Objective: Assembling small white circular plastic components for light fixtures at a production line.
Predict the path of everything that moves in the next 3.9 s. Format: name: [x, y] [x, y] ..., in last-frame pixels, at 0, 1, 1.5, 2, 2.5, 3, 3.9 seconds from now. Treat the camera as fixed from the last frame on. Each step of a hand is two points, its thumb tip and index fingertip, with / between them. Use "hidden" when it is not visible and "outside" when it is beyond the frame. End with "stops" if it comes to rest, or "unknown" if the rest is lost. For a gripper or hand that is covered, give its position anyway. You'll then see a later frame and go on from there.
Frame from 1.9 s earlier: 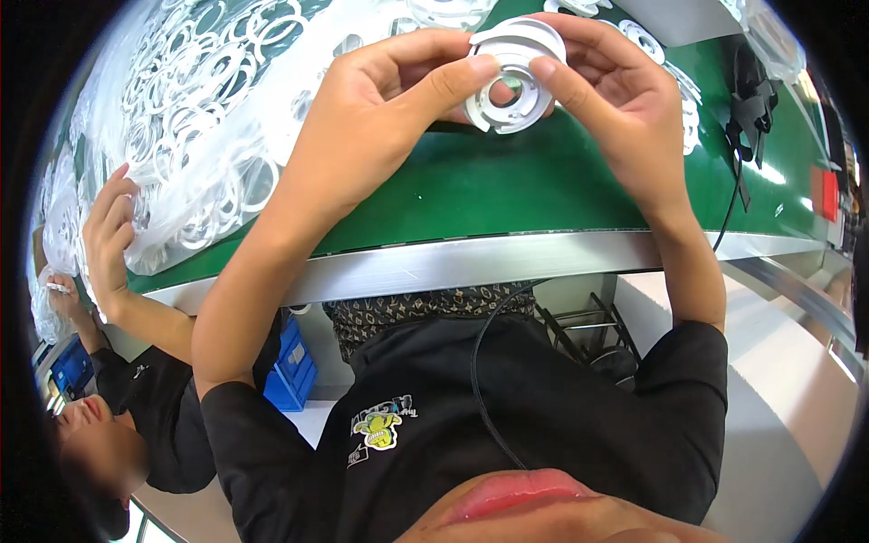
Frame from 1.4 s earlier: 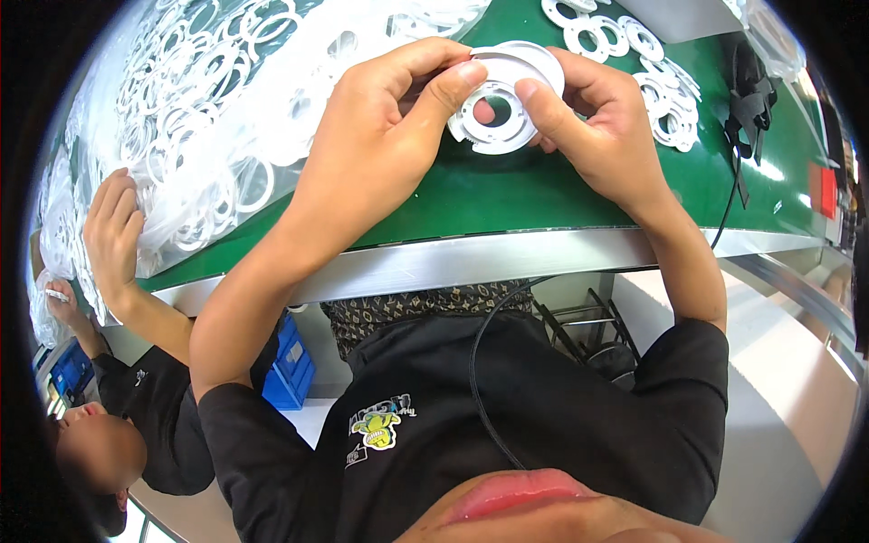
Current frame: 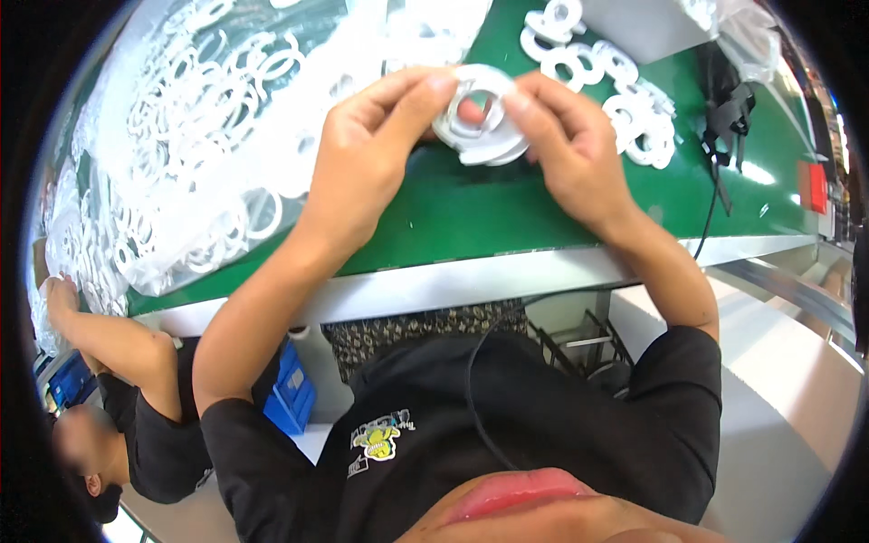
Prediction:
left hand: [437, 83]/[466, 83] [484, 124]/[508, 118] outside outside [359, 343]/[343, 335] [362, 326]/[342, 322] [246, 96]/[264, 43]
right hand: [502, 105]/[496, 116] [671, 27]/[671, 3] outside outside unknown

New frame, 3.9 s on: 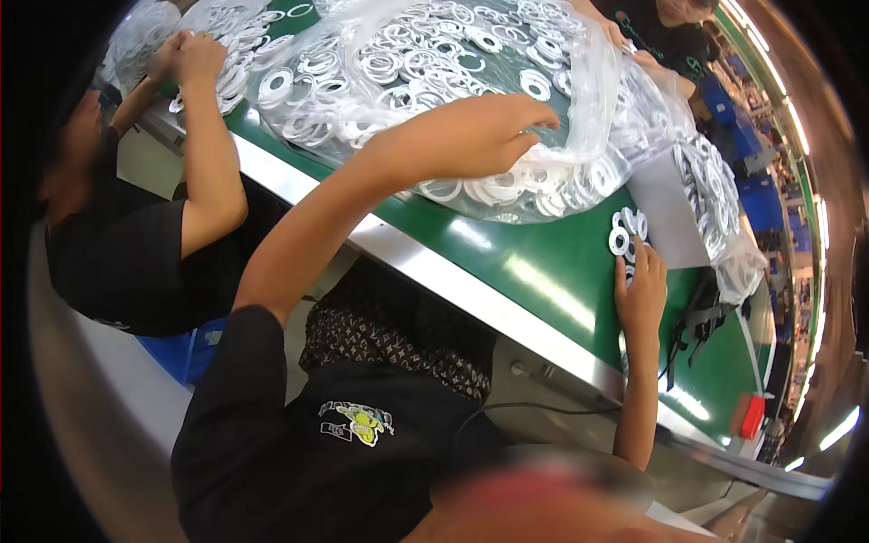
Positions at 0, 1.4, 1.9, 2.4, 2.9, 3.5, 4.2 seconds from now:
white plastic base plate: hidden hidden hidden [561, 159] [552, 171] [542, 265] [563, 215]
small white plastic ring: hidden [624, 219] [591, 234] [576, 204] [555, 165] [546, 262] [569, 210]
left hand: [526, 131]/[551, 120] [491, 82]/[511, 81] [520, 134]/[506, 87] [586, 100]/[595, 143] [563, 129]/[585, 144] [576, 258]/[567, 266] [582, 160]/[593, 202]
right hand: [622, 259]/[638, 240] [637, 225]/[631, 212] [603, 238]/[599, 223] [633, 177]/[630, 151] [585, 197]/[567, 165] [495, 89]/[499, 78] [623, 166]/[627, 155]

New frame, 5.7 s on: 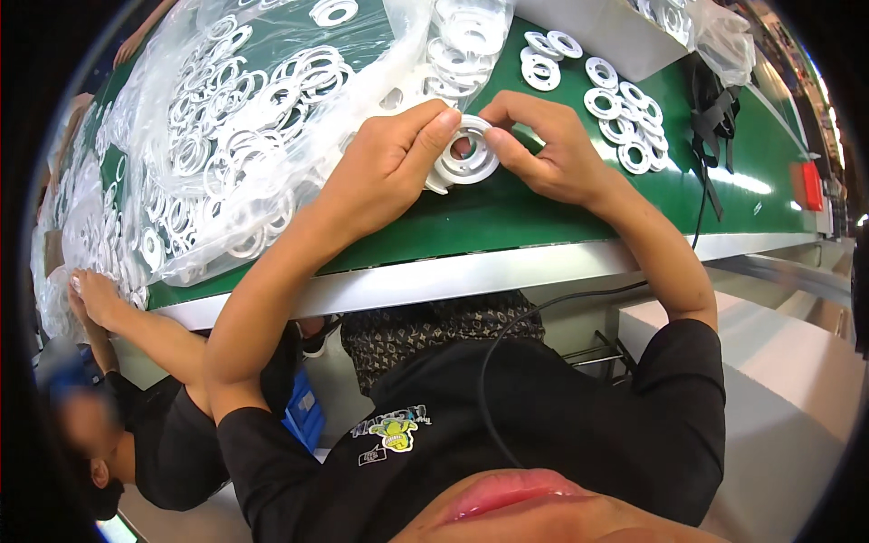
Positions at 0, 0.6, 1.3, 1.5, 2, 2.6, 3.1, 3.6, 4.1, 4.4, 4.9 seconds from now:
white plastic base plate: [459, 153] [458, 150] [474, 139] [473, 145] [484, 99] [490, 153] [492, 156] [488, 152] [469, 105] [459, 116] [501, 59]
small white plastic ring: [464, 147] [463, 145] [462, 153] [461, 157] [471, 107] [480, 151] [479, 154] [475, 148] [454, 107] [447, 110] hidden
left hand: [455, 119]/[452, 143] [455, 117]/[455, 140] [459, 124]/[471, 106] [462, 127]/[468, 110] [443, 91]/[456, 97] [474, 140]/[468, 138] [464, 133]/[461, 130] [460, 127]/[461, 128] [427, 87]/[450, 93] [434, 83]/[459, 82] [443, 70]/[455, 56]
right hand: [485, 137]/[483, 124] [481, 132]/[478, 134] [481, 139]/[473, 132] [479, 146]/[470, 143] [504, 105]/[479, 101] [483, 139]/[490, 141] [485, 139]/[490, 140] [485, 131]/[489, 132] [477, 146]/[468, 66] [508, 120]/[484, 79] [508, 99]/[486, 30]

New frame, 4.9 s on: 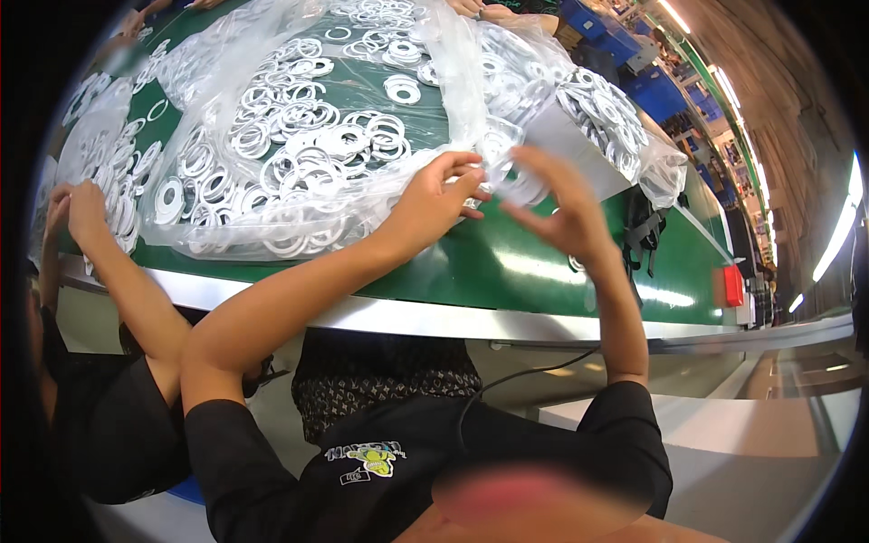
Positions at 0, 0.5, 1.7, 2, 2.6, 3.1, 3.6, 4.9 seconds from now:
white plastic base plate: [519, 176] [604, 118] hidden hidden hidden hidden hidden hidden
small white plastic ring: [527, 189] [527, 189] [527, 189] [527, 188] [485, 221] [474, 224] [472, 222] [494, 217]
left hand: [481, 173]/[483, 165] [503, 224]/[481, 247] [485, 161]/[520, 218] [492, 200]/[509, 199] [484, 185]/[496, 207] [483, 196]/[490, 211] [473, 199]/[484, 210] [510, 228]/[509, 215]
right hand: [513, 204]/[518, 155] [590, 101]/[594, 89] [532, 236]/[500, 159] [525, 199]/[528, 178] [498, 210]/[489, 201] [471, 242]/[486, 190] [480, 237]/[473, 198] [538, 125]/[529, 109]

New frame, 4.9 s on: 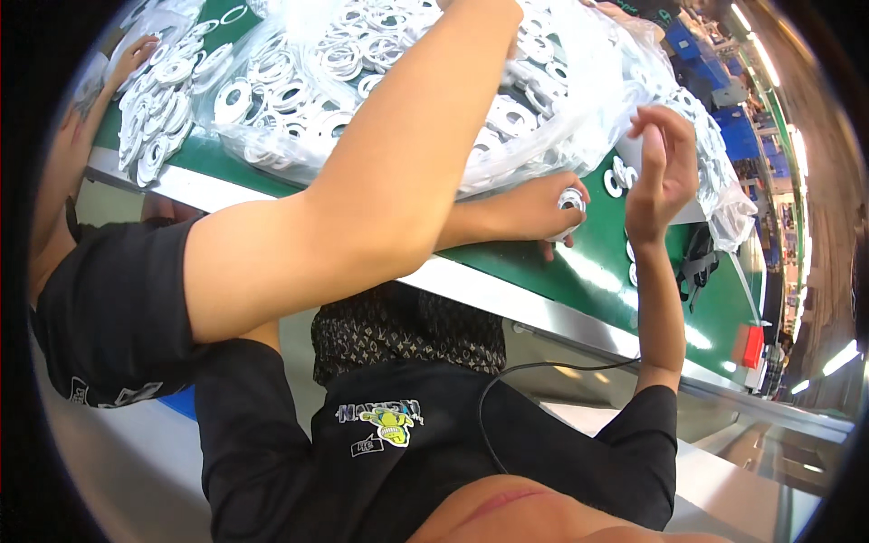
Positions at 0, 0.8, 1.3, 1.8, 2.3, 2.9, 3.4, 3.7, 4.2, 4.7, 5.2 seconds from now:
white plastic base plate: [569, 212] [569, 207] [571, 207] [564, 207] [554, 214] [538, 204] [548, 211] [546, 208] [544, 209] [547, 222] [553, 212]
small white plastic ring: [572, 204] [571, 201] [572, 201] [565, 201] [557, 203] [540, 194] [553, 199] [551, 197] [549, 199] [553, 212] [559, 210]
thin white C-shaped clip: hidden hidden [491, 55] [611, 163] [581, 200] [574, 196] [560, 199] [556, 200] [553, 199] [555, 214] [561, 211]
left hand: [585, 220]/[585, 206] [578, 215]/[580, 203] [584, 217]/[582, 204] [583, 210]/[581, 200] [586, 214]/[575, 198] [569, 193]/[560, 182] [556, 165]/[569, 191] [548, 174]/[564, 190] [546, 189]/[559, 193] [557, 204]/[566, 209] [574, 184]/[564, 205]
right hand: [650, 130]/[645, 111] [481, 98]/[474, 83] [491, 56]/[484, 44] [615, 176]/[607, 130] [586, 198]/[581, 184] [569, 223]/[577, 174] [553, 222]/[576, 181] [551, 225]/[571, 185] [554, 221]/[563, 179] [572, 206]/[569, 191] [579, 202]/[575, 204]

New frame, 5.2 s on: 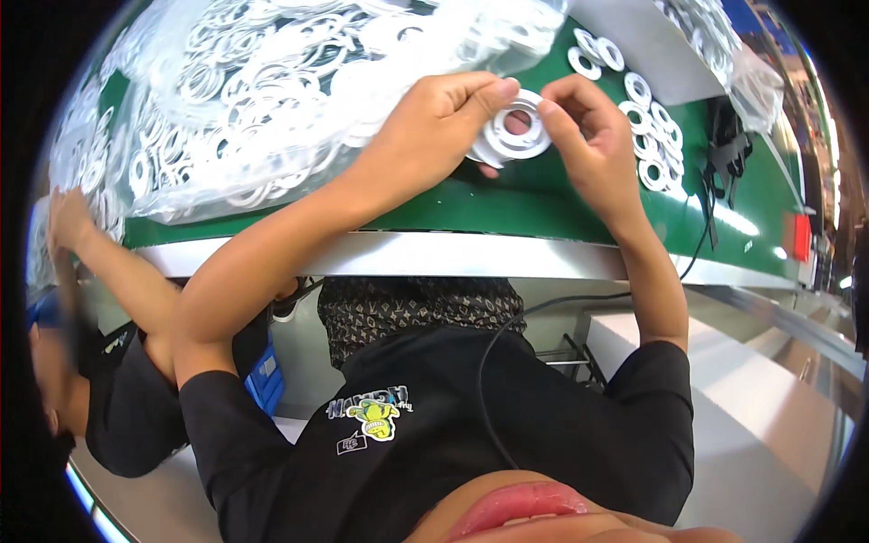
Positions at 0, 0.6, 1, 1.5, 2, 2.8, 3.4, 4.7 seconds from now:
white plastic base plate: [508, 129] [520, 113] [522, 100] [529, 123] [547, 136] [526, 118] [538, 113] [545, 127]
small white plastic ring: [517, 124] [530, 115] [528, 113] [531, 139] [546, 152] [514, 128] [529, 123] hidden
thin white C-shaped clip: [519, 124] [530, 115] [529, 115] [531, 140] [547, 154] [514, 129] [530, 124] hidden
left hand: [517, 85]/[524, 115] [531, 93]/[529, 103] [520, 74]/[527, 88] [527, 102]/[525, 111] [548, 118]/[531, 122] [519, 90]/[532, 110] [529, 80]/[545, 110] [544, 104]/[557, 108]
right hand: [540, 107]/[540, 109] [560, 103]/[547, 110] [555, 121]/[545, 139] [553, 119]/[531, 121] [568, 135]/[547, 132] [537, 124]/[521, 121] [556, 115]/[532, 113] [558, 98]/[530, 103]

